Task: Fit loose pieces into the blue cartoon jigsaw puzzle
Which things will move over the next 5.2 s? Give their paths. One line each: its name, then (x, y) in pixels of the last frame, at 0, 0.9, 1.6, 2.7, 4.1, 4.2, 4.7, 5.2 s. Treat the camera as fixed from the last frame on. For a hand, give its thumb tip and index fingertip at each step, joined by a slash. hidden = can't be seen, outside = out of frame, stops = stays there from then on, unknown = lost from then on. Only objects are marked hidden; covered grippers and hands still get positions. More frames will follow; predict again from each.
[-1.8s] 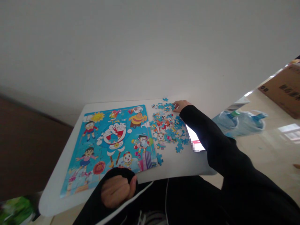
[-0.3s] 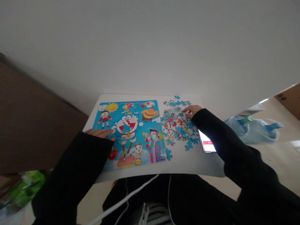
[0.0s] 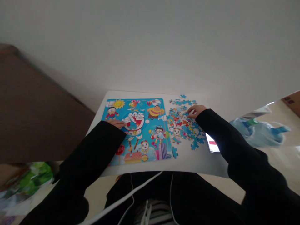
red and white jigsaw piece: hidden hidden (184, 110) (137, 113) (133, 117) (134, 115) (135, 115) (136, 119)
mostly white jigsaw piece: (127, 123) (135, 124) (135, 124) (135, 124) hidden hidden (132, 120) (132, 121)
left hand: (126, 131)/(126, 124) (134, 129)/(134, 124) (135, 128)/(134, 124) (134, 127)/(135, 123) (139, 139)/(140, 130) (134, 139)/(135, 132) (133, 120)/(133, 115) (133, 121)/(132, 121)
right hand: (187, 117)/(187, 114) (180, 115)/(182, 116) (185, 113)/(185, 109) (138, 113)/(138, 112) (133, 116)/(133, 115) (134, 118)/(133, 118) (139, 118)/(136, 117) (139, 118)/(136, 118)

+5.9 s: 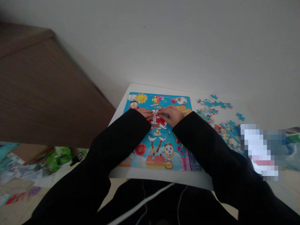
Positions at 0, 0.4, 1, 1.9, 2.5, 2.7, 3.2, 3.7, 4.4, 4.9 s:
right hand: (160, 115)/(157, 114) (161, 114)/(156, 112) (156, 123)/(154, 117) stops

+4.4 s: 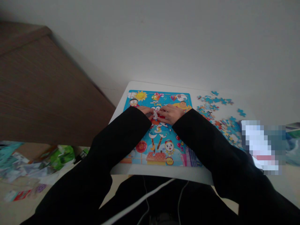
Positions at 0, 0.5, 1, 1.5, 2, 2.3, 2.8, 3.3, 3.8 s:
red and white jigsaw piece: (160, 116) (161, 116) (160, 115) (162, 116) (160, 113) (163, 111) (161, 112) stops
right hand: (157, 118)/(156, 113) (157, 119)/(157, 114) (158, 116)/(156, 112) (157, 120)/(156, 112) (159, 115)/(159, 112) (167, 108)/(165, 107) (165, 110)/(162, 109) (164, 109)/(161, 108) (163, 113)/(159, 109)

